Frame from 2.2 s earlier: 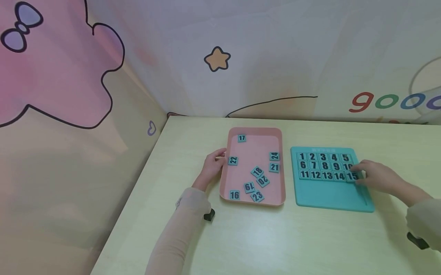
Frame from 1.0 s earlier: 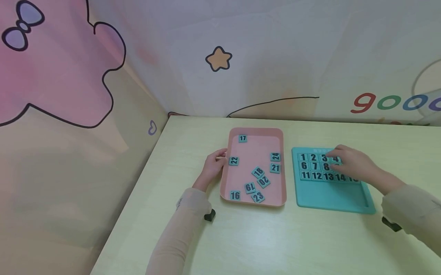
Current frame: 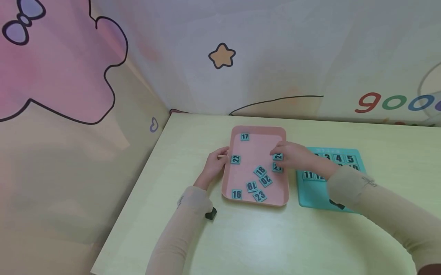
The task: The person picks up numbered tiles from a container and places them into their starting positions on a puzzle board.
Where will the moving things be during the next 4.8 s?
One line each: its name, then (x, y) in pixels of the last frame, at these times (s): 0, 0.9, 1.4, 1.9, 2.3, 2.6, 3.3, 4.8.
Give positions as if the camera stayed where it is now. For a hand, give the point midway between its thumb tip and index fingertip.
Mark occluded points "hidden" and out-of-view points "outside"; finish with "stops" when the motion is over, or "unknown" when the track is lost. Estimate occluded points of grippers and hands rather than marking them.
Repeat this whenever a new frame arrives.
teal number tile 16: (237, 194) (237, 194) (237, 194) (236, 193) (245, 186) (263, 178) (305, 175) (310, 185)
right hand: (272, 158) (247, 181) (237, 189) (237, 190) (247, 183) (263, 176) (302, 173) (301, 172)

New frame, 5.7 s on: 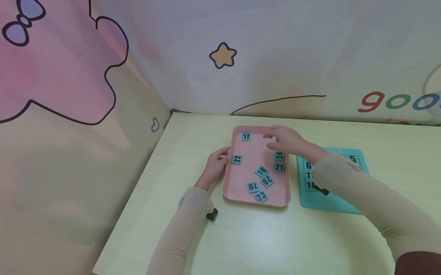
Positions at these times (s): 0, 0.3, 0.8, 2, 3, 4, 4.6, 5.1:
teal number tile 17: (246, 137) (246, 137) (246, 137) (247, 143) (249, 145) (273, 158) (305, 173) (323, 185)
right hand: (264, 141) (256, 138) (246, 139) (246, 142) (247, 146) (270, 157) (301, 171) (318, 182)

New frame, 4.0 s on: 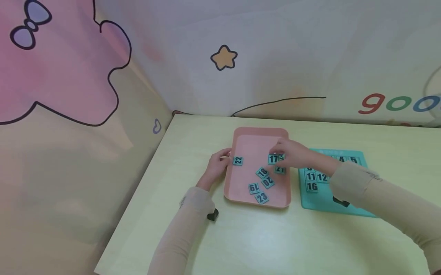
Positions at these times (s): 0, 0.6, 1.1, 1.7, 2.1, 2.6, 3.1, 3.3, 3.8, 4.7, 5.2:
teal number tile 17: (274, 159) (306, 174) (324, 186) stops
teal number tile 18: (263, 173) (263, 173) (263, 173) (263, 173) (263, 173) (263, 173) (263, 173) (263, 173) (262, 173) (283, 165) (317, 167)
right hand: (270, 158) (301, 173) (318, 183) (319, 185) (316, 184) (293, 169) (270, 167) (266, 167) (262, 170) (282, 163) (313, 167)

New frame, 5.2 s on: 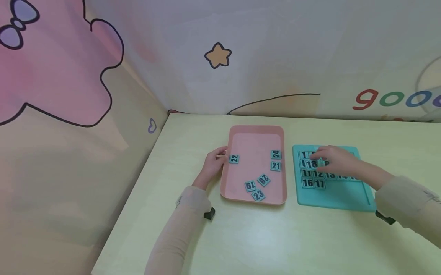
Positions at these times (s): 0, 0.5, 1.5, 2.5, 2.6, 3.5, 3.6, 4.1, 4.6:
teal number tile 18: (312, 163) (333, 176) (332, 184) hidden hidden (331, 185) stops
right hand: (308, 164) (329, 174) (328, 184) (280, 168) (274, 170) (246, 183) (245, 183) (243, 179) (245, 179)

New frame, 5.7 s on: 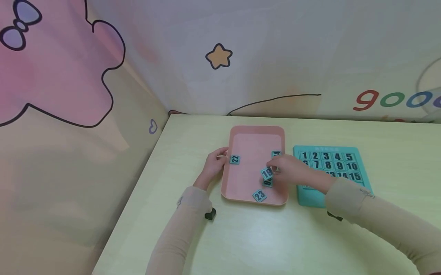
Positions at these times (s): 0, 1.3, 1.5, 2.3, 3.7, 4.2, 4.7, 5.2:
teal number tile 19: (267, 173) (347, 183) stops
right hand: (268, 170) (342, 180) (342, 182) (335, 179) (265, 178) stops

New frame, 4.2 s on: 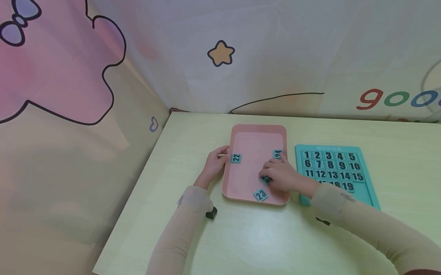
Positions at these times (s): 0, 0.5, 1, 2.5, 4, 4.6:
teal number tile 20: (267, 179) (267, 178) (267, 179) (356, 178) (361, 186) (362, 187)
right hand: (265, 175) (266, 178) (268, 176) (348, 178) (350, 185) (314, 164)

